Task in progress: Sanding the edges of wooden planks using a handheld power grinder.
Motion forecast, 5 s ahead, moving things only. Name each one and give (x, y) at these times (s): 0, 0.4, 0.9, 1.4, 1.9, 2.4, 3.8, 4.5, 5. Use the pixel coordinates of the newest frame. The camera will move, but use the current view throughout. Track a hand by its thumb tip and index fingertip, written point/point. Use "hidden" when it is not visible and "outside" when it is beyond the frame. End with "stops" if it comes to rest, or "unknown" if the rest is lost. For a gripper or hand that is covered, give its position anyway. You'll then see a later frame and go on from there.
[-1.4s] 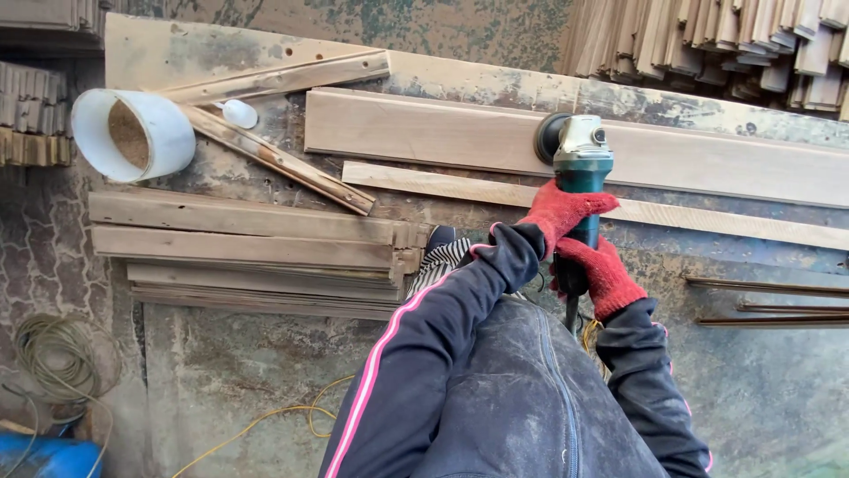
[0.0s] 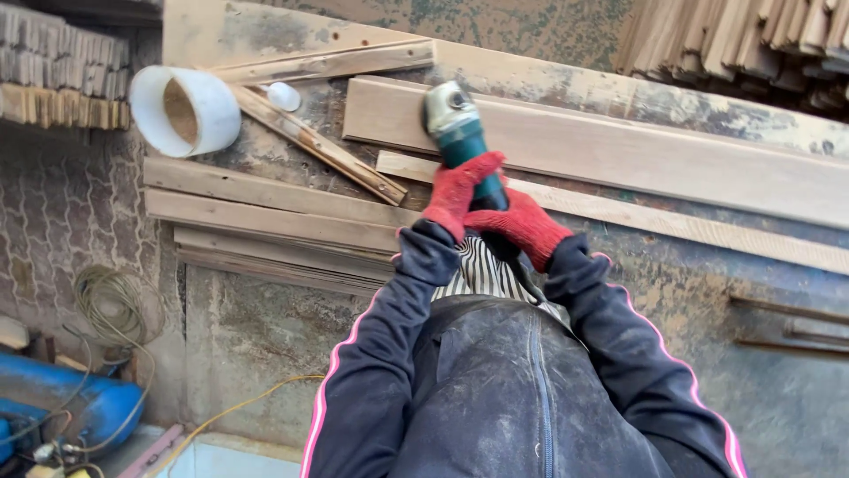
teal and silver angle grinder: (464, 151) (603, 182) (694, 217) (579, 218) (495, 201) (618, 194) (520, 192) (575, 192) (676, 205)
left hand: (499, 157)/(482, 156) (635, 197)/(609, 185) (733, 250)/(696, 225) (618, 245)/(591, 221) (532, 217)/(511, 206) (646, 219)/(625, 202) (559, 212)/(538, 200) (614, 215)/(587, 199) (706, 232)/(672, 212)
right hand: (460, 227)/(478, 214) (580, 248)/(593, 242) (645, 277)/(651, 279) (542, 285)/(558, 280) (484, 273)/(504, 261) (583, 259)/(596, 255) (504, 265)/(523, 255) (555, 263)/(571, 255) (624, 269)/(640, 258)

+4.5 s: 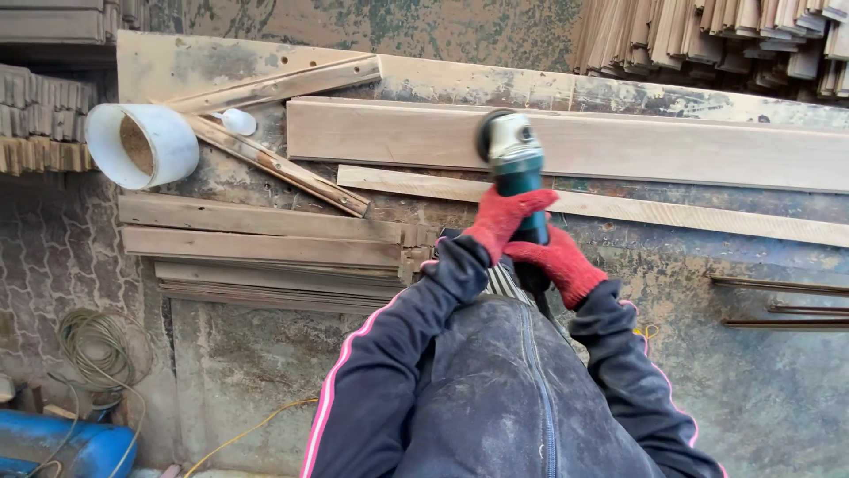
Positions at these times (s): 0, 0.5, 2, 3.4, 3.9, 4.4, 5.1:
teal and silver angle grinder: (519, 181) (612, 184) (455, 170) (367, 190) (321, 203) (491, 213) (381, 186)
left hand: (555, 199)/(532, 187) (640, 206)/(611, 191) (486, 179)/(473, 169) (384, 177)/(384, 168) (340, 185)/(343, 176) (510, 229)/(505, 207) (415, 181)/(408, 170)
right hand: (507, 251)/(523, 242) (571, 249)/(587, 238) (440, 250)/(456, 236) (405, 259)/(416, 240) (370, 272)/(376, 250) (527, 275)/(524, 264) (393, 271)/(407, 252)

